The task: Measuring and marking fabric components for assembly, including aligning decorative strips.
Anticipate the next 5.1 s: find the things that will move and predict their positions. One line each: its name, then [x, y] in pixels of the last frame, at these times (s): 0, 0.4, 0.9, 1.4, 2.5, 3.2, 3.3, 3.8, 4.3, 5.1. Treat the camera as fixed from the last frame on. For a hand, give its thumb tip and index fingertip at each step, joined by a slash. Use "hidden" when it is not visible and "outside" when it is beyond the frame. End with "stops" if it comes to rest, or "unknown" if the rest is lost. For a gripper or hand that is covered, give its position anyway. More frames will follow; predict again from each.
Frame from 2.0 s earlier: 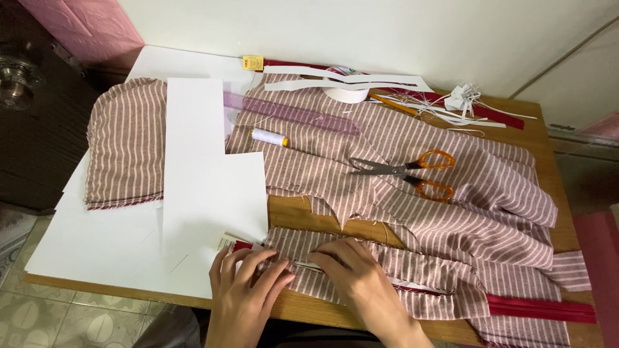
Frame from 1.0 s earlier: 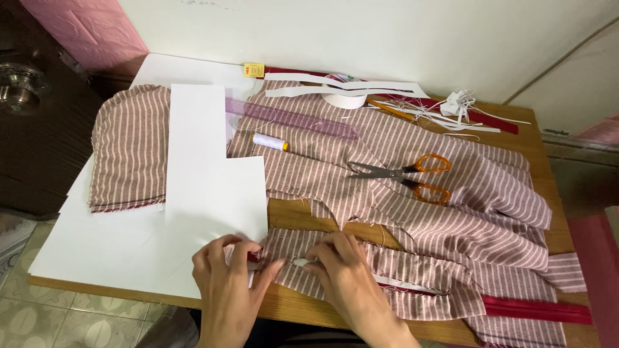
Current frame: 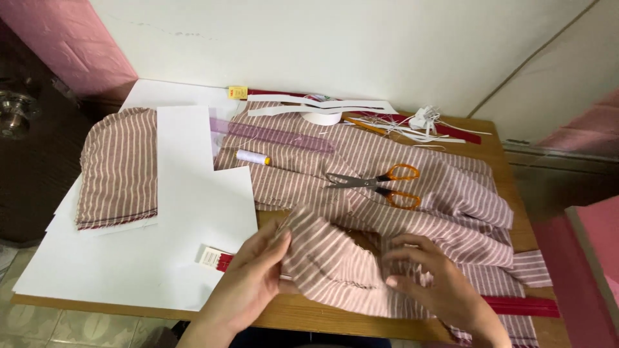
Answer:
striped fabric strip with slit: [350, 273] [355, 161] [305, 132] [316, 140] [316, 141] [314, 142] [314, 137] [315, 139] [308, 139] [316, 150]
left hand: [291, 245]/[306, 229] [335, 107]/[344, 108] [224, 66]/[224, 69] [367, 187]/[357, 178] [349, 178]/[344, 176] [335, 175]/[333, 161] [337, 178]/[327, 148] [335, 178]/[331, 166] [345, 182]/[341, 148] [334, 183]/[334, 167]
right hand: [390, 284]/[383, 262] [374, 239]/[370, 176] [374, 176]/[365, 170] [361, 174]/[362, 175] [355, 182]/[357, 159] [352, 189]/[354, 162] [352, 187]/[354, 164] [348, 194]/[345, 167] [355, 183]/[351, 175] [356, 181]/[353, 176]

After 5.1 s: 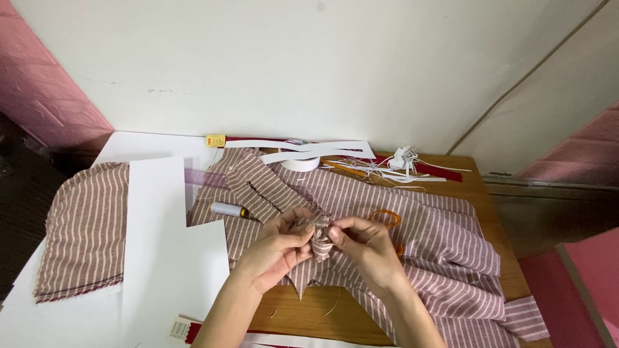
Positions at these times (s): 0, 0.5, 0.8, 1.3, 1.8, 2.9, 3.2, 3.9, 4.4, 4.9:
striped fabric strip with slit: [290, 205] [289, 196] [292, 200] [291, 198] [289, 192] [300, 203] [300, 206] [298, 202] stops
left hand: [311, 239]/[310, 222] [322, 238]/[321, 209] [329, 241]/[327, 218] [321, 226]/[322, 203] [328, 242]/[317, 201] [319, 231]/[323, 225] [323, 235]/[322, 233] [313, 227]/[307, 223] [314, 231]/[310, 219] [309, 230]/[305, 204]
right hand: [333, 237]/[329, 232] [336, 231]/[330, 229] [336, 224]/[327, 227] [342, 221]/[335, 215] [334, 238]/[335, 231] [331, 235]/[328, 227] [333, 229]/[329, 229] [323, 236]/[325, 225] [329, 237]/[329, 217] [324, 236]/[322, 224]

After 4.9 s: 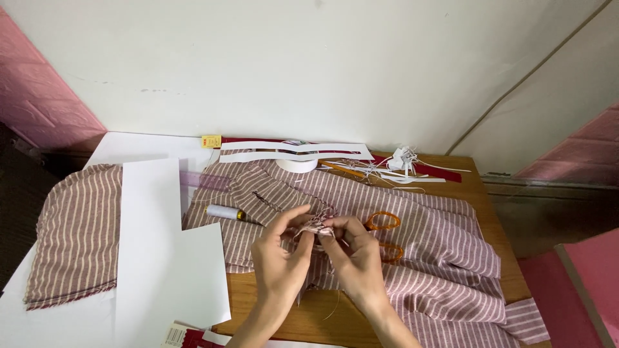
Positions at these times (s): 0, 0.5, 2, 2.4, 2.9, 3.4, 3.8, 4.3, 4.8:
striped fabric strip with slit: [295, 202] [297, 204] [301, 213] [301, 212] [300, 207] [299, 221] [306, 233] [313, 241] [315, 239]
orange pencil: [343, 170] [343, 170] [343, 170] [343, 170] [343, 170] [329, 165] [354, 172] [342, 178] [306, 189]
white slotted paper template: [297, 152] [297, 152] [297, 152] [297, 152] [297, 152] [292, 139] [291, 146] stops
left hand: [309, 233]/[304, 207] [310, 234]/[303, 222] [325, 247]/[328, 245] [316, 239]/[313, 238] [326, 234]/[325, 233] [348, 268]/[347, 267] [257, 193]/[246, 189] [280, 188]/[274, 189] [273, 196]/[274, 195]
right hand: [323, 239]/[322, 228] [328, 244]/[331, 223] [345, 228]/[331, 228] [336, 232]/[336, 225] [354, 175]/[353, 168] [350, 167]/[348, 171] [387, 186]/[386, 185] [336, 197]/[339, 193] [303, 222]/[307, 210]

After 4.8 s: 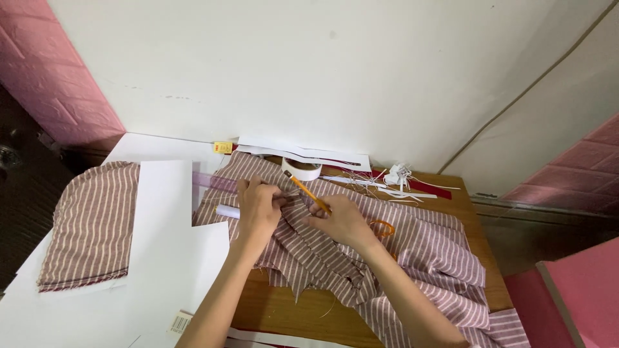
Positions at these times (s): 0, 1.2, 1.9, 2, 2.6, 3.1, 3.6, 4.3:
striped fabric strip with slit: [317, 242] [340, 222] [339, 226] [340, 225] [335, 228] [339, 245] [346, 252] [342, 250]
orange pencil: [311, 195] [412, 167] [399, 190] [404, 194] [416, 209] [391, 238] [397, 236] [393, 244]
left hand: [279, 201]/[280, 200] [337, 208]/[340, 197] [337, 205]/[345, 193] [336, 207]/[343, 198] [352, 229]/[339, 225] [351, 233]/[353, 221] [356, 240]/[354, 238] [355, 242]/[353, 234]
right hand: [306, 225]/[310, 215] [361, 194]/[358, 191] [412, 205]/[393, 180] [420, 213]/[399, 183] [378, 214]/[384, 206] [362, 237]/[370, 221] [370, 233]/[375, 222] [367, 241]/[367, 228]

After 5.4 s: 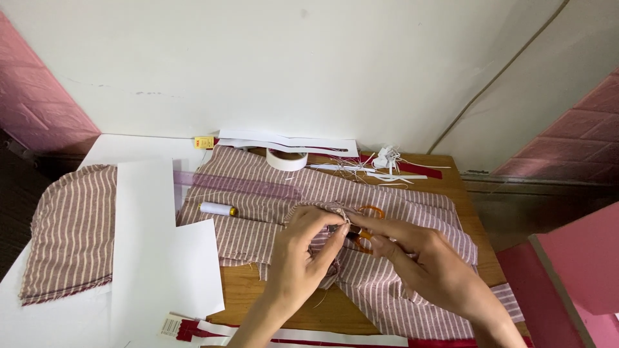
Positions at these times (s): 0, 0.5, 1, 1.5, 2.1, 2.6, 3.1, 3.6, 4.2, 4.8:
striped fabric strip with slit: [324, 238] [318, 239] [368, 211] [330, 229] [287, 271] [283, 244] [312, 249] [323, 262] [285, 281] [243, 340]
orange pencil: [368, 235] [370, 226] [484, 111] [385, 197] [351, 166] [336, 164] stops
left hand: [344, 232]/[345, 224] [339, 230]/[340, 222] [331, 299]/[340, 242] [350, 271]/[283, 188] [267, 263]/[317, 267] [309, 258]/[330, 243] [308, 231]/[312, 195] [262, 229]/[284, 217] [188, 233]/[184, 236] [171, 307]/[157, 294]
right hand: [378, 247]/[354, 216] [371, 235]/[351, 212] [496, 113]/[470, 80] [393, 196]/[362, 190] [327, 173]/[321, 166] [347, 237]/[339, 251] [369, 277]/[367, 259] [383, 243]/[383, 251] [414, 238]/[414, 236] [396, 281]/[404, 265]

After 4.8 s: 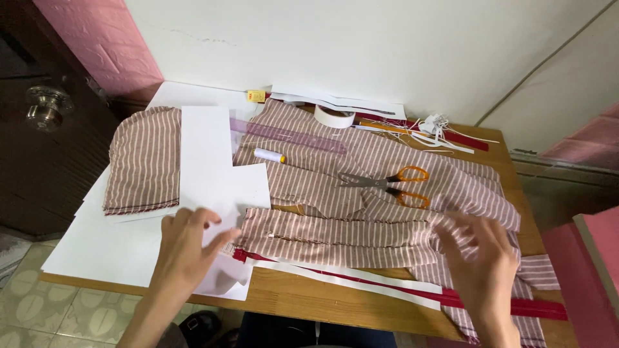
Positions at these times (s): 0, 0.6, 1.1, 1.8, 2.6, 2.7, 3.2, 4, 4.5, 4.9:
red zipper with white tape strips: [397, 288] [373, 279] [393, 275] [407, 275] [360, 263] [361, 264] [359, 261] [346, 255] [402, 282] [398, 280]
left hand: [234, 229]/[218, 222] [234, 257]/[233, 256] [299, 217]/[298, 205] [311, 205]/[318, 203] [318, 207]/[325, 196] [319, 209]/[323, 195] [324, 216]/[322, 201] [327, 213]/[322, 200] [325, 215]/[319, 203] [319, 206]/[320, 195]
right hand: [441, 231]/[451, 217] [364, 289]/[362, 279] [313, 222]/[319, 205] [321, 213]/[324, 196] [330, 215]/[329, 202] [331, 215]/[331, 202] [334, 218]/[329, 204] [334, 218]/[333, 204] [336, 213]/[337, 200] [331, 212]/[331, 200]

